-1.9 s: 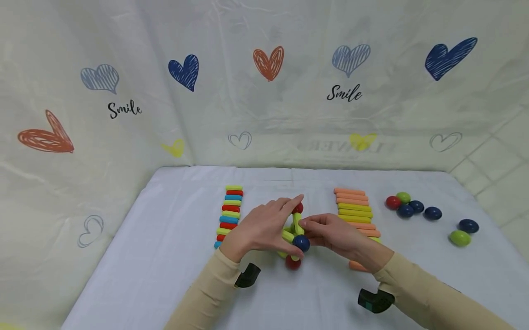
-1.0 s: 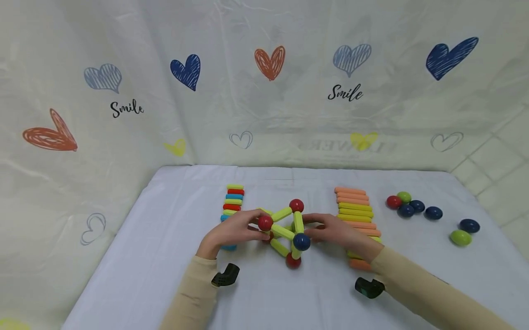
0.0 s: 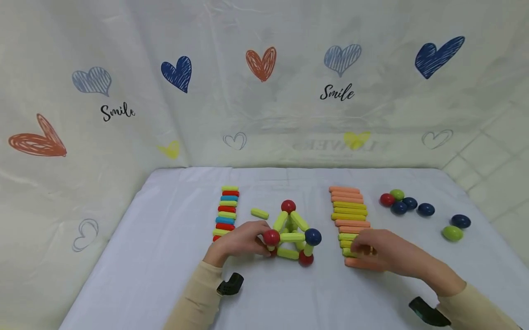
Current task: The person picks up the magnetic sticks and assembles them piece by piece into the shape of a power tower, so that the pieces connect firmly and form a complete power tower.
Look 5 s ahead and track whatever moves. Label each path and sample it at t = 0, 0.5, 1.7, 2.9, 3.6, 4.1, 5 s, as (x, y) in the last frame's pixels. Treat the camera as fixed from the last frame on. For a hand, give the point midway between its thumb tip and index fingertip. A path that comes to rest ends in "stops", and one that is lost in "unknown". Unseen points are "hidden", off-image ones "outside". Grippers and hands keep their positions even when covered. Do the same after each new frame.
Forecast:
magnetic stick-and-ball tower: (292, 235) (306, 230) (307, 230) (308, 231) (308, 234) stops
long orange magnetic stick: (363, 264) (358, 268) (316, 246) (311, 245) hidden hidden (298, 244)
long lime magnetic stick: (355, 252) (355, 252) (355, 252) (355, 252) (367, 259) (358, 245) (323, 230)
left hand: (281, 252) (298, 252) (294, 214) (302, 255) (291, 237) (300, 259) (295, 246)
right hand: (358, 257) (367, 273) (325, 241) (323, 242) (371, 262) (356, 243) (329, 234)

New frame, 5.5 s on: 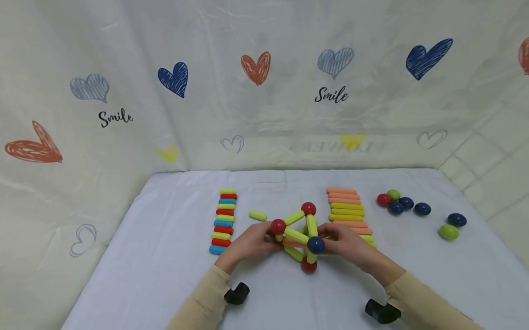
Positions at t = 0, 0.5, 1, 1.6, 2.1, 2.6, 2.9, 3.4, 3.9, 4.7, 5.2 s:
magnetic stick-and-ball tower: (301, 237) (301, 239) (302, 239) (300, 238) (299, 238) (298, 237) (298, 237) (297, 233) (297, 228) (298, 221) (297, 223)
long yellow magnetic stick: (356, 245) (356, 245) (356, 245) (356, 245) (356, 245) (356, 245) (353, 246) (348, 250) (335, 231) (319, 227) hidden
left hand: (288, 240) (315, 205) (324, 213) (327, 217) (328, 219) (297, 209) (288, 217) (287, 209) (283, 231) (286, 227) (285, 224)
right hand: (318, 239) (315, 240) (316, 241) (315, 242) (316, 241) (350, 242) (365, 250) (357, 252) (340, 229) (326, 226) (318, 223)

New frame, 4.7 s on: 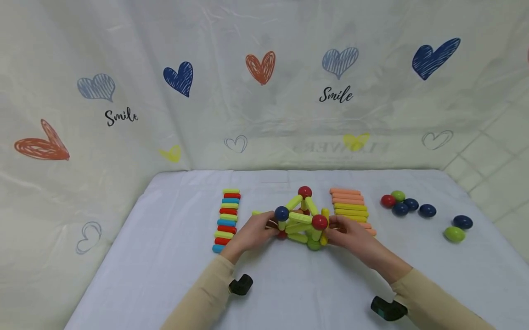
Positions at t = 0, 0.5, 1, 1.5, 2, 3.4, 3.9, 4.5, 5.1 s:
magnetic stick-and-ball tower: (302, 221) (300, 223) (301, 223) (302, 225) (300, 226) (292, 234) stops
left hand: (290, 227) (288, 224) (302, 185) (324, 194) (324, 197) (285, 224) stops
right hand: (329, 226) (321, 223) (320, 223) (320, 223) (319, 224) (311, 265) (324, 220) (284, 215) (279, 219)

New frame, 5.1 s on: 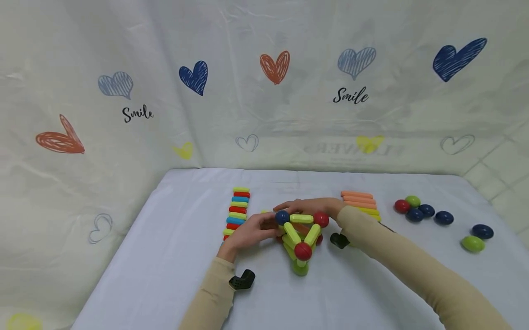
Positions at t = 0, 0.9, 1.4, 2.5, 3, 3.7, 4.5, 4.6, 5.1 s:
magnetic stick-and-ball tower: (302, 238) (285, 259) (285, 259) (285, 257) (284, 257) (278, 262) stops
long orange magnetic stick: (301, 228) (287, 249) (287, 249) (288, 246) (286, 247) (280, 252) stops
short lime magnetic stick: (266, 213) (270, 215) (269, 216) (309, 226) (310, 234) (303, 242) stops
left hand: (291, 228) (279, 254) (279, 254) (280, 250) (279, 250) (272, 253) stops
right hand: (288, 221) (286, 216) (276, 216) (319, 227) (319, 236) (286, 203) (250, 191) (247, 192) (258, 193)

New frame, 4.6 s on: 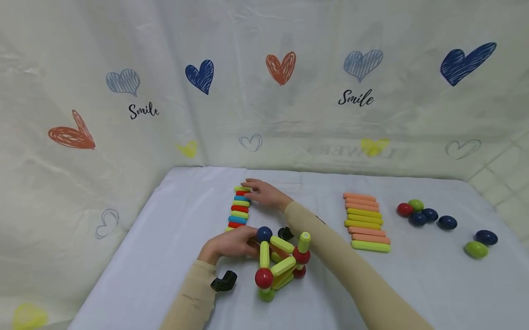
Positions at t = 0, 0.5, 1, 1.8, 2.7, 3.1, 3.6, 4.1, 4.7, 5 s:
short lime magnetic stick: (242, 189) (252, 189) (265, 192) (268, 206) (266, 223) stops
short red magnetic stick: (242, 193) (242, 193) (242, 193) (242, 193) (242, 193) (242, 193) (242, 193) (248, 192) (261, 195) (265, 198)
right hand: (250, 191) (261, 192) (272, 193) (274, 209) (273, 225) (271, 208) (257, 198) (259, 199) (270, 201) (274, 199)

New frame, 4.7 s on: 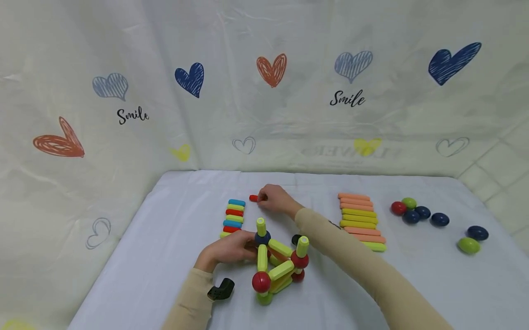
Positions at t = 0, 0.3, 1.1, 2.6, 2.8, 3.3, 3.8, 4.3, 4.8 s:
magnetic stick-and-ball tower: (276, 265) (276, 265) (287, 229) (289, 222) stops
short lime magnetic stick: (303, 247) (303, 247) (290, 191) (280, 184) stops
short lime magnetic stick: (261, 226) (261, 227) (265, 214) (272, 214) stops
short red magnetic stick: (255, 198) (260, 201) (319, 170) (312, 204) stops
dark blue magnetic ball: (411, 216) (411, 216) (411, 216) (411, 216) (411, 216) (410, 217) (393, 203) (329, 189) (315, 191)
left hand: (271, 255) (272, 255) (282, 238) (283, 238) (277, 231) (278, 217) stops
right hand: (265, 204) (269, 201) (323, 172) (360, 199) (397, 200) (420, 215) (397, 204) (337, 190) (322, 191)

